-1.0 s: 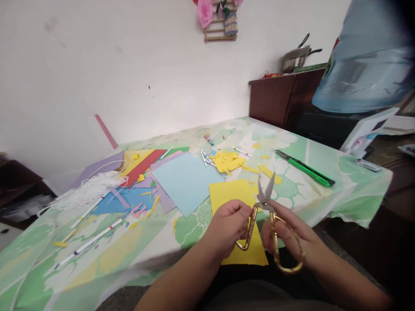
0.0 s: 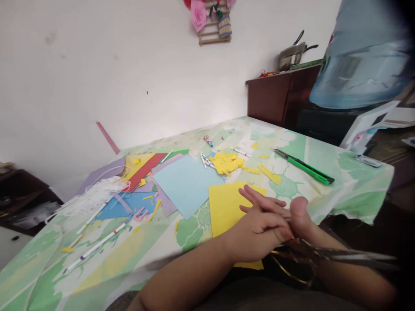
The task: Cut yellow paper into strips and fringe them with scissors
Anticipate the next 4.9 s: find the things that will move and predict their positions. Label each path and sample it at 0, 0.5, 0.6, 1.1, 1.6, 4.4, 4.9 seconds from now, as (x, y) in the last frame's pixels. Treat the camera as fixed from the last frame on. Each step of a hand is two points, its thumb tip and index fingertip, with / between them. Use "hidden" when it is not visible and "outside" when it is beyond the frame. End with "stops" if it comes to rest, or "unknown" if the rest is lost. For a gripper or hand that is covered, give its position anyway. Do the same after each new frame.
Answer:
gold-handled scissors: (318, 254) (277, 202) (260, 191) (264, 198) (267, 209) (267, 254) (263, 244)
large yellow paper sheet: (230, 213) (230, 213) (230, 213) (230, 213) (230, 213) (237, 230) (236, 230)
left hand: (293, 231)/(300, 247) (259, 193)/(267, 199) (247, 187)/(255, 192) (253, 193)/(255, 202) unknown
right hand: (299, 196)/(246, 191) (306, 181)/(268, 164) (301, 185)/(276, 164) (267, 211)/(254, 202) (257, 220)/(248, 207) (265, 248)/(272, 275) (260, 242)/(270, 268)

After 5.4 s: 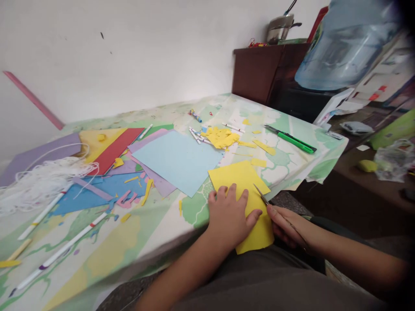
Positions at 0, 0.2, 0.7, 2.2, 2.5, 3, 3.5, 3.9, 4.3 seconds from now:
gold-handled scissors: (269, 205) (268, 204) (266, 208) (269, 190) (268, 188) (243, 159) (215, 143) (211, 141) (204, 135)
large yellow paper sheet: (246, 199) (246, 197) (244, 195) (260, 206) (254, 200) (233, 175) (208, 157) (207, 153) (205, 150)
left hand: (260, 211)/(247, 191) (262, 210)/(248, 189) (258, 209)/(247, 189) (232, 171)/(230, 170) (228, 158)/(224, 162) (196, 157)/(188, 153) (181, 150)/(178, 150) (182, 149)/(182, 149) (177, 147)/(177, 147)
right hand: (266, 206)/(270, 225) (262, 206)/(268, 226) (259, 208)/(263, 225) (263, 194)/(268, 202) (265, 192)/(276, 198) (241, 169)/(251, 168) (214, 154)/(221, 147) (213, 153)/(210, 143) (206, 150)/(200, 138)

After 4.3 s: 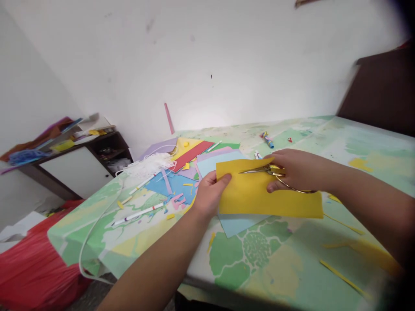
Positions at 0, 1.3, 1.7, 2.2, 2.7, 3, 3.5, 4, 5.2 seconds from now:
gold-handled scissors: (270, 169) (272, 174) (272, 174) (272, 175) (272, 179) (272, 180) (271, 182) (273, 183) (277, 186)
large yellow paper sheet: (263, 192) (264, 195) (266, 197) (267, 198) (267, 202) (266, 205) (264, 207) (263, 208) (276, 215)
left hand: (230, 174)/(231, 173) (235, 176)/(235, 176) (236, 178)/(236, 179) (238, 177)/(238, 178) (243, 179)/(243, 181) (240, 177)/(242, 178) (238, 176)/(240, 180) (235, 175)/(239, 180) (242, 177)/(246, 184)
right hand: (266, 189)/(264, 170) (269, 194)/(280, 183) (270, 192)/(279, 183) (268, 192)/(278, 183) (264, 194)/(272, 175) (262, 194)/(271, 178) (262, 193)/(273, 183) (261, 192)/(265, 178) (262, 194)/(269, 181)

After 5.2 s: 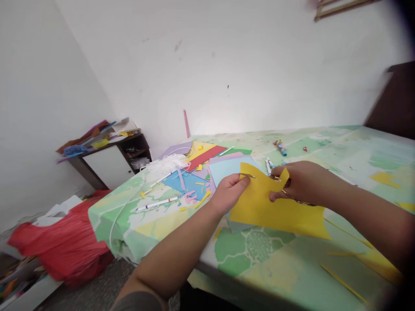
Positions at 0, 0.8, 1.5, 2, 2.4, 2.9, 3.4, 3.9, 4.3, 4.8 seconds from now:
gold-handled scissors: (283, 191) (274, 175) (279, 174) (331, 189) (313, 212) (309, 214) (310, 204) (296, 208) (291, 209) (293, 210)
large yellow paper sheet: (272, 207) (249, 194) (228, 196) stops
small yellow paper strip: hidden (241, 234) (245, 233) (268, 196) (293, 193) (291, 193) (279, 195) stops
left hand: (249, 179)/(252, 186) (225, 177)/(223, 177) (239, 238)/(232, 238) (267, 190)/(265, 191) (300, 195)/(290, 191) (300, 198)/(289, 198) (283, 185)/(277, 185) (285, 191)/(280, 188) (280, 188)/(274, 188) (283, 190)/(277, 189)
right hand: (267, 197)/(276, 186) (269, 188)/(286, 182) (271, 184)/(287, 182) (310, 192)/(321, 198) (287, 205)/(311, 214) (285, 211)/(316, 221) (293, 208)/(317, 219) (283, 211)/(288, 213) (279, 212)/(288, 216) (281, 211)/(290, 218)

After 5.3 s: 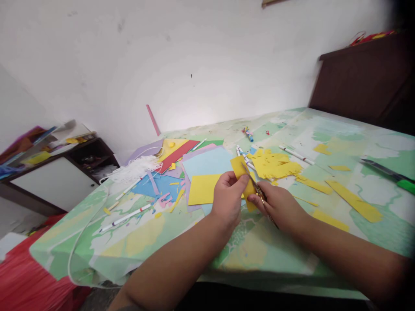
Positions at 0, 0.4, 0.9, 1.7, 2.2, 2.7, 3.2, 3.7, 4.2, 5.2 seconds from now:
gold-handled scissors: (257, 189) (258, 188) (259, 188) (256, 190) (258, 191) (262, 193) (282, 174) (295, 159) (267, 180) (288, 169)
small yellow paper strip: (244, 181) (247, 182) (247, 181) (242, 185) (248, 193) (254, 199) (272, 175) (270, 167) (250, 178) (260, 197)
left hand: (248, 174)/(243, 174) (251, 175)/(244, 178) (253, 177)/(247, 179) (240, 172)/(236, 175) (249, 177)/(245, 179) (256, 186)/(250, 186) (280, 170)/(271, 169) (276, 161)/(276, 162) (252, 166)/(253, 169) (264, 188)/(266, 196)
right hand: (248, 194)/(258, 199) (247, 196)/(256, 201) (248, 196)/(256, 202) (248, 201)/(258, 207) (250, 202)/(252, 206) (251, 198)/(253, 201) (267, 173)/(263, 177) (281, 158)/(280, 166) (252, 190)/(256, 187) (263, 179)/(273, 174)

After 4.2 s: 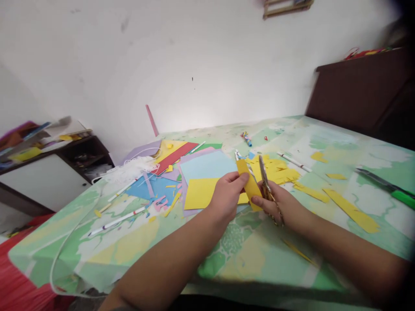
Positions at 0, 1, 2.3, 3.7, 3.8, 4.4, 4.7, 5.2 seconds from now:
gold-handled scissors: (267, 187) (289, 177) (276, 180) (267, 192) (267, 191) (268, 191) (267, 195) (266, 196)
small yellow paper strip: (250, 184) (260, 204) (241, 205) (238, 213) (240, 212) (241, 210) (241, 212) (240, 191)
left hand: (252, 172)/(253, 175) (264, 195)/(266, 203) (251, 180)/(253, 182) (253, 187)/(257, 192) (254, 187)/(257, 190) (255, 185)/(257, 193) (252, 188)/(256, 195) (250, 191)/(254, 195)
right hand: (252, 197)/(256, 193) (263, 185)/(273, 180) (265, 194)/(273, 187) (258, 205)/(276, 205) (257, 205)/(276, 205) (259, 206)/(275, 204) (259, 210)/(265, 203) (257, 211)/(264, 205)

